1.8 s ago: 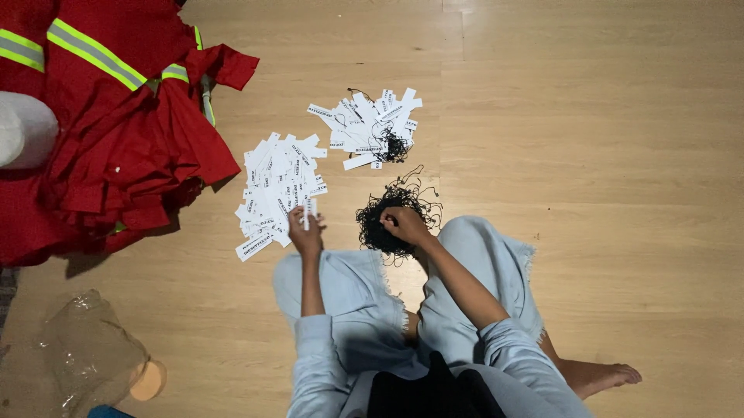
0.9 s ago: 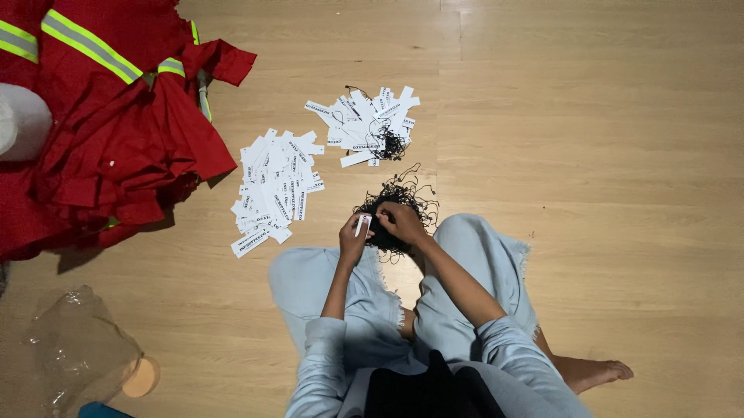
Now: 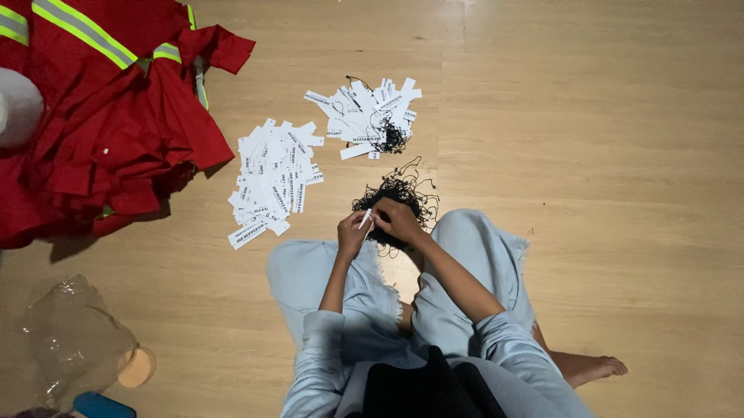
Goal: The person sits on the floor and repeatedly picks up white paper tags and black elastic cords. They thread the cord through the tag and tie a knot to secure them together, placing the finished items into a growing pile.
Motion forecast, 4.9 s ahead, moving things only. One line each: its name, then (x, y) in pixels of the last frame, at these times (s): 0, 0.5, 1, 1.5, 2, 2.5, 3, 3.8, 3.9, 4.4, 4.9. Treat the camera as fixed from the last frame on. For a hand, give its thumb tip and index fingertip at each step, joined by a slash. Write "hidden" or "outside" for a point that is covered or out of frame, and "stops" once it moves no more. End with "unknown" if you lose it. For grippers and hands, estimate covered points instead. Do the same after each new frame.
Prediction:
white paper tag: (365, 218) (366, 216) (374, 201) (373, 203) (372, 204) (370, 204) (360, 208) (335, 218) (335, 218) (358, 223) (361, 223)
black elastic cord: (372, 212) (374, 209) (371, 210) (369, 212) (367, 214) (368, 214) (364, 207) (354, 209) (354, 209) (364, 210) (369, 211)
left hand: (371, 216)/(371, 210) (371, 217)/(369, 209) (366, 214)/(363, 211) (367, 216)/(364, 211) (366, 215)/(365, 210) (365, 215)/(364, 212) (349, 212)/(350, 208) (320, 216)/(321, 216) (323, 216)/(322, 215) (350, 210)/(349, 207) (360, 213)/(358, 206)
right hand: (374, 217)/(372, 210) (375, 211)/(374, 209) (388, 194)/(389, 194) (370, 212)/(372, 211) (370, 214)/(368, 213) (370, 213)/(369, 212) (379, 205)/(377, 204) (383, 202)/(386, 194) (382, 202)/(384, 194) (379, 206)/(378, 196) (375, 206)/(374, 201)

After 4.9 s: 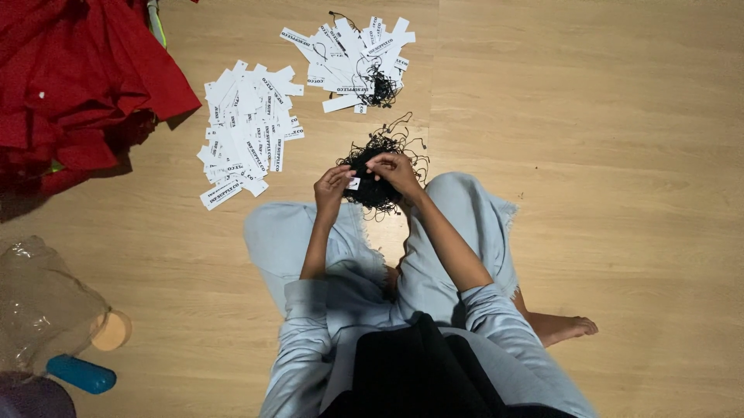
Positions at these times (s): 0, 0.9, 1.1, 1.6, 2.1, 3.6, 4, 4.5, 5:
white paper tag: (352, 183) (353, 190) (353, 190) (355, 191) (356, 191) (372, 48) hidden hidden hidden
black elastic cord: (360, 171) (360, 177) (360, 177) (360, 178) (359, 178) (375, 32) hidden hidden hidden
left hand: (351, 173)/(349, 165) (358, 178)/(357, 175) (358, 178)/(357, 175) (359, 180)/(358, 178) (361, 179)/(359, 178) (375, 186)/(373, 186) (378, 187)/(377, 184) (376, 183)/(372, 181) (357, 175)/(352, 174)
right hand: (368, 166)/(366, 160) (364, 174)/(362, 172) (364, 175)/(363, 173) (363, 178)/(362, 174) (364, 178)/(359, 175) (382, 33)/(384, 27) (387, 100)/(391, 92) (375, 172)/(368, 165) (377, 192)/(371, 178)

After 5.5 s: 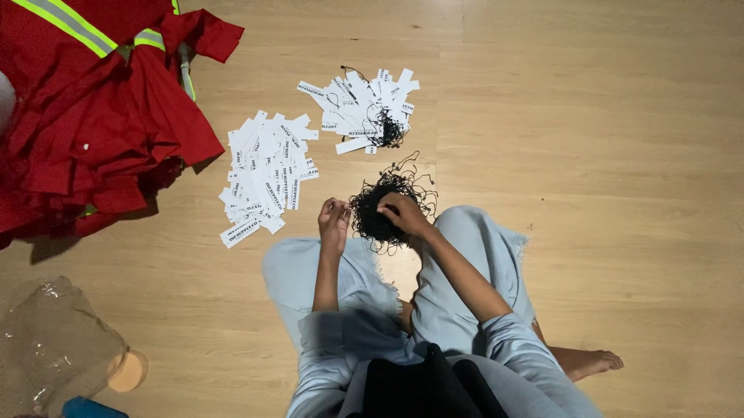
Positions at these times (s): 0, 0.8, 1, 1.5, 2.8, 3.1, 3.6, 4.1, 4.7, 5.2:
white paper tag: hidden hidden hidden hidden hidden (265, 191) (326, 189) (361, 205) (368, 210) (362, 216)
black elastic cord: (363, 208) (410, 173) (417, 169) (414, 169) (410, 172) (409, 170) (386, 182) (374, 194) (373, 195) (370, 201)
left hand: (339, 201)/(337, 199) (344, 197)/(339, 194) (323, 197)/(317, 188) (291, 200)/(279, 189) (261, 194)/(261, 192) (268, 193)/(263, 190) (328, 198)/(323, 194) (362, 209)/(359, 188) (367, 213)/(367, 193) (363, 201)/(368, 198)
right hand: (377, 209)/(377, 208) (410, 171)/(411, 168) (419, 164)/(421, 167) (415, 162)/(420, 165) (411, 166)/(416, 169) (409, 166)/(411, 166) (386, 186)/(389, 177) (373, 194)/(375, 192) (373, 198)/(372, 195) (371, 203)/(369, 201)

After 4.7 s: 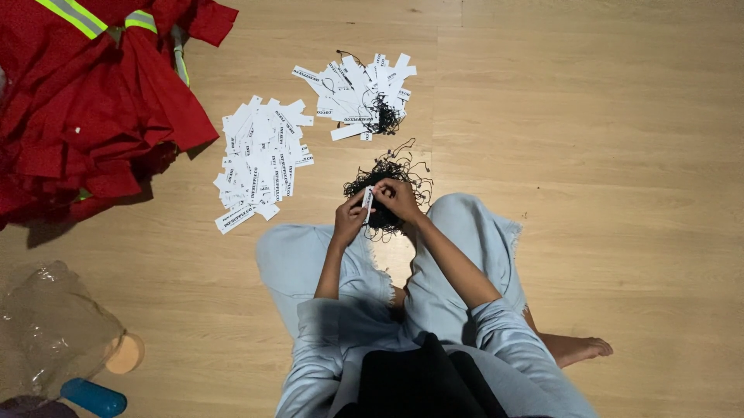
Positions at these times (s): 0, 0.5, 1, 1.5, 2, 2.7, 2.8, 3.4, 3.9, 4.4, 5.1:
white paper tag: (367, 204) (362, 211) (356, 211) (332, 210) (334, 202) (343, 198) (349, 195) (362, 202) (363, 206) stops
black elastic cord: (373, 189) (370, 196) (366, 198) (354, 183) (357, 183) (361, 183) (362, 184) (369, 191) stops
left hand: (367, 207)/(367, 187) (363, 196)/(368, 192) (359, 196)/(361, 195) (319, 190)/(324, 188) (324, 191)/(328, 188) (331, 190)/(330, 192) (330, 191)/(329, 193) (360, 193)/(359, 189) (366, 196)/(361, 191) stops
right hand: (373, 192)/(372, 189) (371, 198)/(369, 195) (370, 198)/(368, 194) (390, 176)/(390, 171) (395, 170)/(397, 169) (392, 172)/(390, 167) (390, 174)/(390, 170) (378, 186)/(377, 182) (373, 188)/(372, 187) (371, 191)/(371, 189) (370, 196)/(365, 190)

